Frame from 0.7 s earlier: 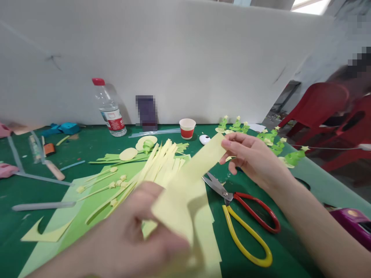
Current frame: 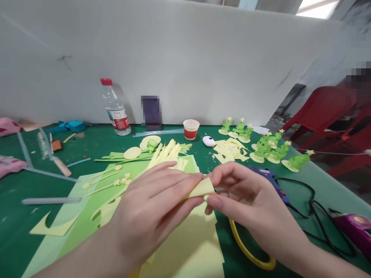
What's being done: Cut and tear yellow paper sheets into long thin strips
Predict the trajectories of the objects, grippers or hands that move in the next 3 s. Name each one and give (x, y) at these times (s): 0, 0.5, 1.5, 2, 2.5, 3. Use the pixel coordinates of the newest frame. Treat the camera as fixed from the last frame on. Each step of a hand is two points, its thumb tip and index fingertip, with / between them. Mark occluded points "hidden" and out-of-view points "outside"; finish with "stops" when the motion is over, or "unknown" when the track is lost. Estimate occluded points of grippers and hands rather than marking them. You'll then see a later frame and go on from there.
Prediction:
wide yellow paper strip: (194, 191) (204, 203) (200, 218) (194, 210) (198, 220) (169, 198)
left hand: (200, 197)/(203, 185) (204, 206)/(204, 231) (202, 219)/(190, 258) (199, 213)/(186, 246) (195, 222)/(184, 256) (171, 207)/(163, 227)
right hand: (200, 200)/(209, 189) (206, 197)/(209, 213) (212, 208)/(218, 226) (201, 200)/(199, 207) (208, 216)/(206, 222) (243, 179)/(253, 184)

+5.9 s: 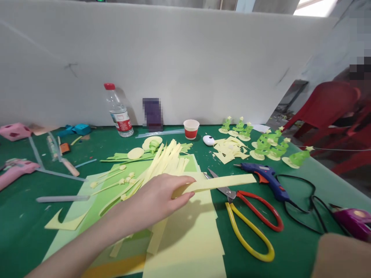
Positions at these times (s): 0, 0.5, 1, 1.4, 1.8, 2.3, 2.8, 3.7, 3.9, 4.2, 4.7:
wide yellow paper strip: (198, 185) (204, 189) (209, 203) (196, 182) (203, 184) (215, 184) (202, 191) (200, 163) (185, 190) (213, 184) (210, 188)
left hand: (195, 193)/(196, 188) (193, 191)/(188, 198) (191, 196)/(195, 203) (186, 181)/(189, 160) (181, 176)/(189, 172) (183, 182)/(193, 179) (196, 193)/(200, 204) (148, 135)/(157, 120) (289, 240)/(284, 237) (190, 147)/(200, 149) (207, 183)/(209, 196)

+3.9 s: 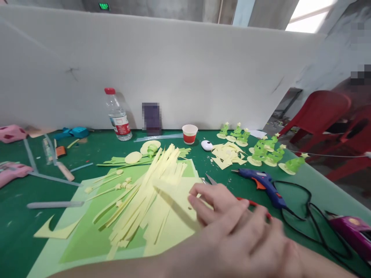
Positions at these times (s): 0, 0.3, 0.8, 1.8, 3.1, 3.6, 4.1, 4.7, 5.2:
wide yellow paper strip: (181, 196) (209, 191) (206, 195) (179, 181) (172, 182) (180, 170) (187, 180) (197, 189) (221, 164)
left hand: (282, 249)/(278, 245) (187, 153)/(197, 154) (203, 190)/(205, 203) (175, 180)/(173, 195) (170, 182)/(168, 195) (175, 170)/(171, 181) (183, 179)/(179, 193) (183, 188)/(190, 198) (167, 169)/(166, 176)
right hand: (189, 196)/(187, 214) (227, 197)/(226, 217) (212, 191)/(209, 201) (241, 168)/(247, 178) (237, 179)/(240, 186) unknown

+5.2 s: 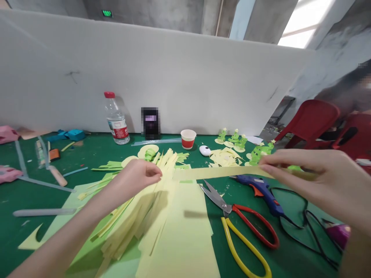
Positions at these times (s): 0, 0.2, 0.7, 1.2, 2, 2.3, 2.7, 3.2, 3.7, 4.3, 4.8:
wide yellow paper strip: (220, 171) (205, 188) (211, 176) (211, 170) (218, 214) (204, 226) (212, 234) (218, 246) (211, 239) (218, 236) (221, 229)
left hand: (165, 175)/(164, 183) (175, 167)/(180, 163) (196, 188)/(199, 183) (192, 187)/(198, 179) outside/(192, 266) (200, 195)/(195, 217) (204, 209)/(199, 243) (206, 219)/(199, 265) (199, 210)/(195, 240) (202, 209)/(195, 236) (207, 206)/(205, 222)
right hand: (258, 169)/(254, 178) (235, 182)/(237, 193) (231, 157)/(213, 154) (193, 184)/(192, 177) (220, 153)/(224, 165) (194, 195)/(211, 202) (200, 193)/(207, 216) (195, 211)/(218, 231) (198, 204)/(213, 227) (205, 189)/(206, 207) (214, 180)/(215, 200)

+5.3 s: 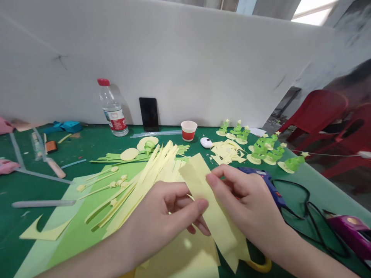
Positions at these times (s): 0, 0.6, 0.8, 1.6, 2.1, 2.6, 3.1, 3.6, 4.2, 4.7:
wide yellow paper strip: (217, 212) (210, 195) (192, 179) (200, 191) (202, 198) (204, 202) (206, 207) (207, 213) (208, 212) (210, 212)
left hand: (210, 203)/(209, 223) (214, 213)/(207, 242) (190, 175)/(185, 195) (206, 203)/(204, 238) (204, 208)/(197, 241) (204, 208)/(191, 232) (203, 203)/(191, 232) (204, 205)/(183, 236) (210, 211)/(192, 240) (211, 216)/(193, 246)
right hand: (205, 179)/(214, 200) (217, 149)/(215, 166) (198, 193)/(219, 207) (202, 209)/(200, 228) (206, 224)/(200, 246) (206, 218)/(207, 241) (208, 212)/(213, 247) (209, 214)/(216, 246) (208, 211)/(216, 241) (215, 222)/(230, 240)

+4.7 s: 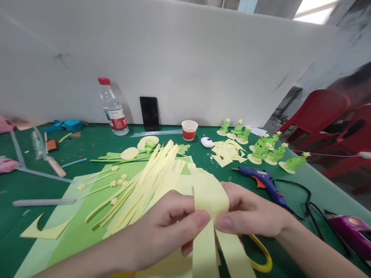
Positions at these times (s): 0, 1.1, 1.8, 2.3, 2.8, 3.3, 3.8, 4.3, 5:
wide yellow paper strip: (212, 212) (213, 211) (216, 209) (209, 209) (206, 206) (207, 205) (206, 209) (205, 212) (207, 214)
left hand: (213, 216)/(194, 246) (210, 218)/(188, 248) (206, 221)/(187, 247) (202, 207)/(181, 239) (198, 190)/(188, 228) (204, 204)/(191, 233) (208, 206)/(209, 240) (209, 207)/(214, 240) (206, 212)/(205, 247)
right hand: (217, 223)/(231, 241) (218, 219)/(233, 244) (215, 236)/(229, 245) (211, 212)/(223, 230) unknown

